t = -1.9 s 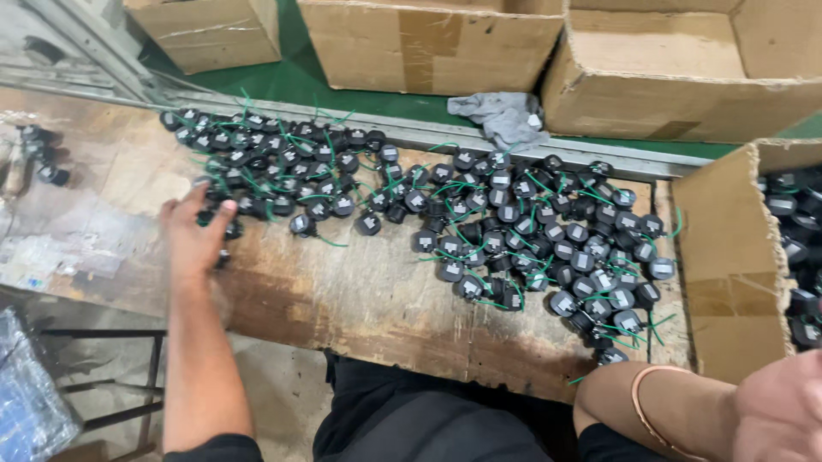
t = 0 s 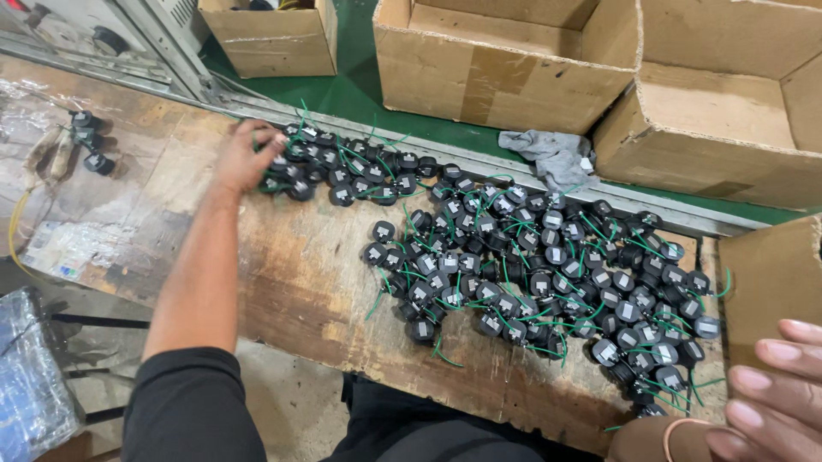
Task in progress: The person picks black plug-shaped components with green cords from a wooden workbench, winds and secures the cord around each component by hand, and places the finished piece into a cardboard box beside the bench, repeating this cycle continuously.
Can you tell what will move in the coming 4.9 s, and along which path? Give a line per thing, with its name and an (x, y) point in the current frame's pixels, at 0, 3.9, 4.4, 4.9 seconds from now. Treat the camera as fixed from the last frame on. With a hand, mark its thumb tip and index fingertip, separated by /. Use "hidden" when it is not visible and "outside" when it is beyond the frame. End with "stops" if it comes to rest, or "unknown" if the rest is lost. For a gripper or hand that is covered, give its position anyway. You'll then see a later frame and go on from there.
black plug component with green cord: (650, 411) (658, 426) (603, 362) (574, 266)
bunch of black plug components: (321, 164) (441, 213) stops
left hand: (297, 129)/(289, 121) (634, 452)/(651, 441) (643, 322)/(669, 324) (584, 240)/(599, 239)

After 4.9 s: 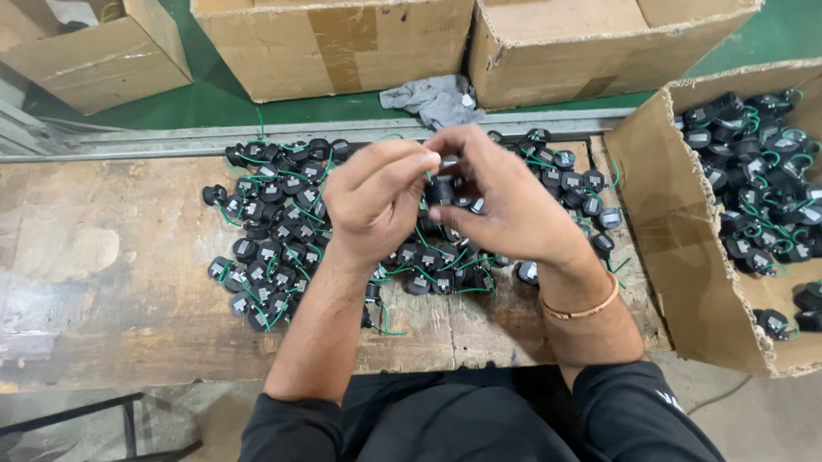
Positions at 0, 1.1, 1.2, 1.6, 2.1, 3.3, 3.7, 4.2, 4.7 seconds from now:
black plug component with green cord: (446, 190) (476, 186) (469, 196) (473, 194) (461, 196) (498, 161) hidden hidden hidden
black plug component with green cord: hidden hidden hidden hidden hidden (439, 201) (470, 173) (480, 187) (513, 162)
left hand: (431, 160)/(434, 153) (473, 192)/(446, 175) (469, 183)/(438, 171) (475, 189)/(472, 149) (470, 179)/(448, 165) (432, 167)/(449, 156) (451, 175)/(450, 154) (410, 171)/(372, 155) (364, 215)/(345, 187)
right hand: (433, 215)/(430, 143) (469, 204)/(452, 178) (455, 212)/(445, 180) (452, 220)/(450, 182) (446, 214)/(448, 169) (466, 190)/(458, 125) (443, 209)/(445, 161) (454, 205)/(467, 167) (485, 184)/(487, 131)

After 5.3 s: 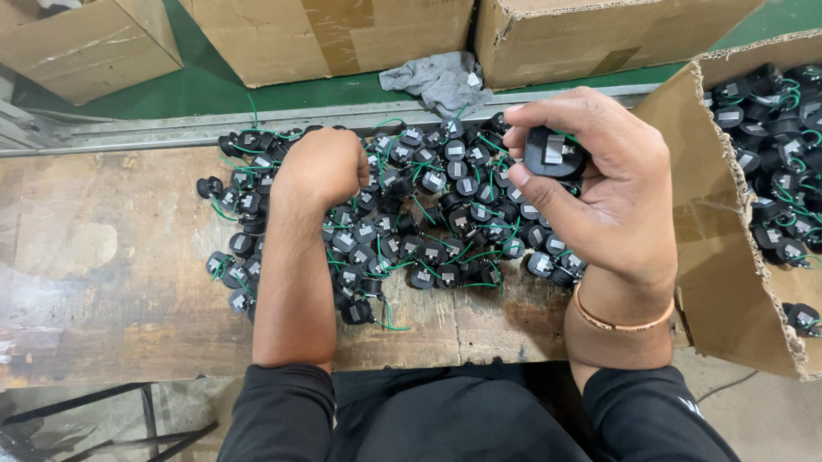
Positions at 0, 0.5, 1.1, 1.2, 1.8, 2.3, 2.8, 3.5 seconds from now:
black plug component with green cord: (552, 151) (519, 135) hidden hidden hidden hidden hidden hidden
black plug component with green cord: hidden (402, 210) (400, 185) (401, 184) (436, 166) (437, 131) (435, 147) (453, 131)
black plug component with green cord: hidden hidden hidden hidden (401, 154) (423, 153) (400, 150) (418, 147)
left hand: (344, 187)/(360, 183) (396, 170)/(413, 138) (386, 117)/(401, 74) (394, 117)/(403, 72) (397, 124)/(394, 104) (402, 107)/(399, 91) (383, 88)/(375, 72) (425, 124)/(388, 105)
right hand: (510, 171)/(516, 116) (479, 166)/(475, 102) (419, 196)/(395, 132) (422, 191)/(400, 131) (453, 151)/(417, 117) (462, 103)/(437, 80) (432, 151)/(422, 93) (442, 148)/(440, 67)

